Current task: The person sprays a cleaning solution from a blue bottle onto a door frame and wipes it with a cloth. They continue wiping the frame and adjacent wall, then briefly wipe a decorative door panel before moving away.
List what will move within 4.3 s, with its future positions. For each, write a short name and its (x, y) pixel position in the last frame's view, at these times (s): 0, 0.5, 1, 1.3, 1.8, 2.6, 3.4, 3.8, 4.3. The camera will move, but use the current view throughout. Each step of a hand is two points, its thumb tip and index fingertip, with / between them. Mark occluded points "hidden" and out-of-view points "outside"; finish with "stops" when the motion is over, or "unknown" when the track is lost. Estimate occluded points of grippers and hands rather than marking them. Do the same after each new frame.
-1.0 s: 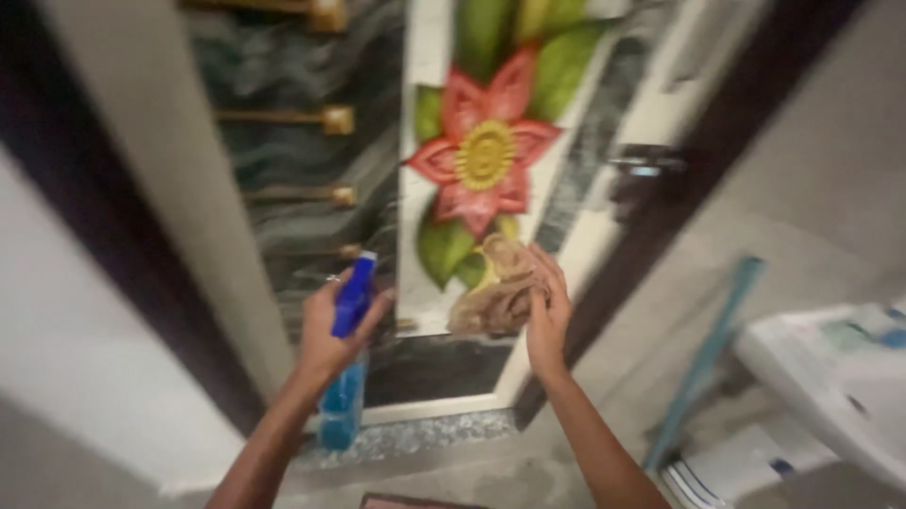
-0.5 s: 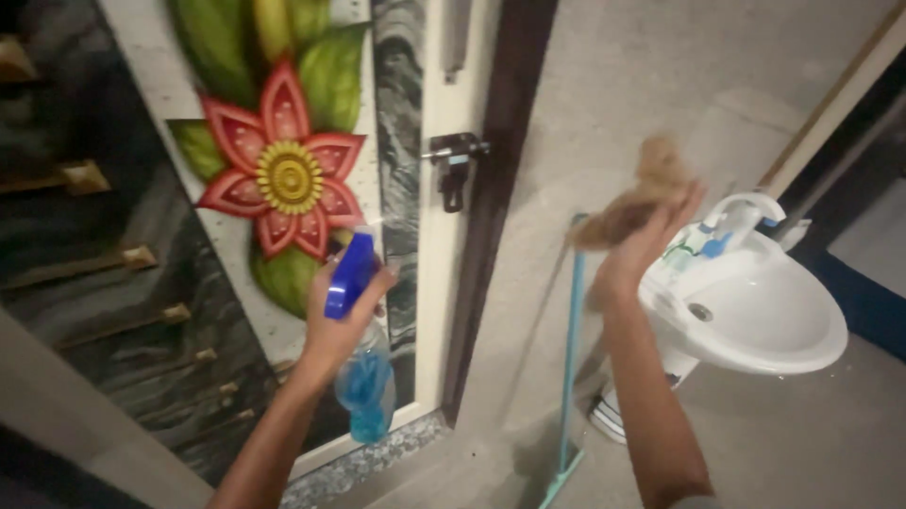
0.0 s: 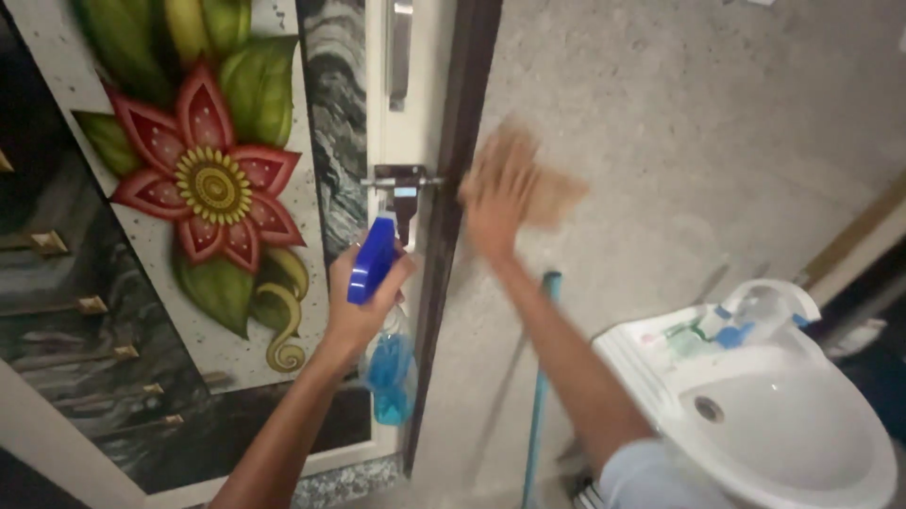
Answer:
blue spray bottle: (385, 328) (413, 307) (410, 342) (361, 399) outside outside hidden hidden hidden
brown cleaning cloth: (527, 181) (673, 94) (598, 261) (509, 302) outside outside hidden hidden hidden
left hand: (411, 259)/(404, 258) (452, 241)/(439, 240) (439, 279)/(426, 277) (394, 344)/(380, 334) outside unknown
right hand: (468, 195)/(492, 155) (624, 88)/(681, 62) (604, 235)/(606, 218) (542, 279)/(518, 263) (105, 478)/outside unknown

